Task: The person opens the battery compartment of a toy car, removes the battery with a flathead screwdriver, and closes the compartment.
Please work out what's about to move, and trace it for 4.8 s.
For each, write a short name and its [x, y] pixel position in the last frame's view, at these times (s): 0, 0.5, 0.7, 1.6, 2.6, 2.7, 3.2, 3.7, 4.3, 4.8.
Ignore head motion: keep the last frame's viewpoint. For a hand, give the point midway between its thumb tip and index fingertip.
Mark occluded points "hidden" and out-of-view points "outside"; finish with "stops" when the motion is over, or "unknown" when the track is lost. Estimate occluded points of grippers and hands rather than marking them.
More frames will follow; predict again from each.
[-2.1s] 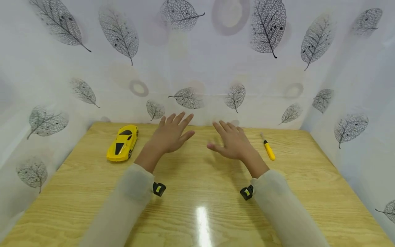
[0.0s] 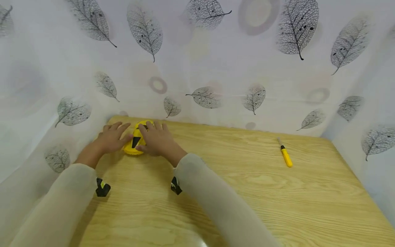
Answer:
yellow toy car: [138, 139] [139, 137] [140, 137] [144, 138] [160, 141] [162, 141] [172, 143] [184, 144] [199, 146] [211, 148]
left hand: [131, 129] [133, 130] [133, 131] [137, 135] [152, 139] [154, 139] [164, 141] [175, 142] [190, 144] [202, 146]
right hand: [136, 136] [136, 138] [136, 138] [141, 141] [156, 143] [158, 143] [169, 145] [182, 147] [197, 149] [209, 152]

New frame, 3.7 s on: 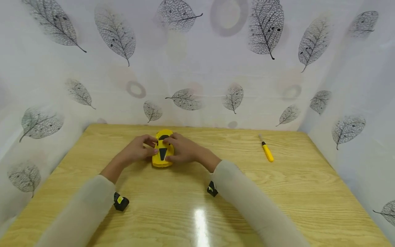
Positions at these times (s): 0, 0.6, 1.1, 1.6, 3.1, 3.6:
yellow toy car: [163, 148] [178, 150] [190, 151] [200, 152] [209, 156] [211, 158]
left hand: [157, 146] [173, 148] [184, 148] [195, 150] [205, 143] [205, 149]
right hand: [164, 151] [179, 152] [192, 154] [202, 155] [212, 159] [219, 158]

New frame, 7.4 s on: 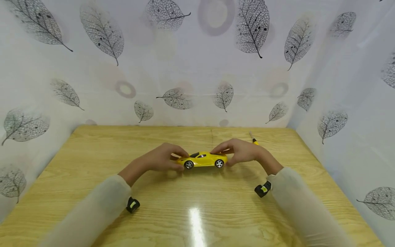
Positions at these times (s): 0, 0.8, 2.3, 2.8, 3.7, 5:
yellow toy car: [203, 161] [203, 155] [198, 152] stops
left hand: [186, 164] [185, 157] [181, 148] [179, 146] [179, 147] [183, 145]
right hand: [218, 160] [220, 156] [217, 144] [216, 144] [217, 149] [215, 148]

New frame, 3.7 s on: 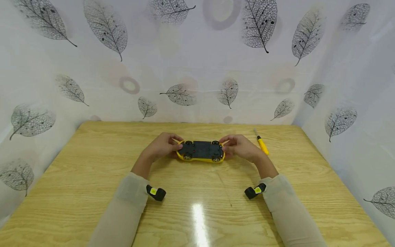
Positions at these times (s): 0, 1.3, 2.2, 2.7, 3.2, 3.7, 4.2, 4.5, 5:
left hand: [182, 144] [186, 141] [190, 155] [187, 153] [187, 147] [190, 149] [192, 147] [193, 144] [190, 137]
right hand: [221, 146] [219, 146] [213, 154] [212, 159] [207, 165] [206, 167] [200, 171] [198, 170] [197, 172]

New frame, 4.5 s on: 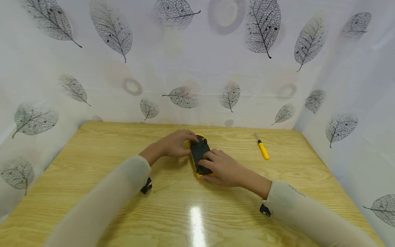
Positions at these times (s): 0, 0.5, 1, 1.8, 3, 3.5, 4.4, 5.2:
left hand: [195, 147] [191, 139] [190, 142] [191, 146] [193, 150] stops
right hand: [199, 173] [198, 174] [195, 172] [197, 166] [204, 150] stops

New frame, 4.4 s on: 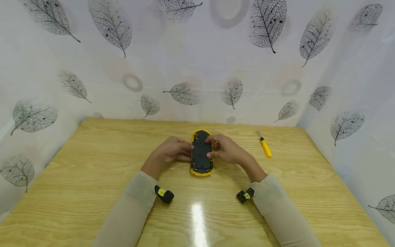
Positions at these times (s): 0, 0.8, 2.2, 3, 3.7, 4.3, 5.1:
black battery cover: [201, 152] [201, 152] [202, 151] [203, 148] [210, 142] [222, 134] [227, 135]
right hand: [206, 150] [206, 150] [208, 143] [210, 141] [218, 137] [230, 129] [234, 129]

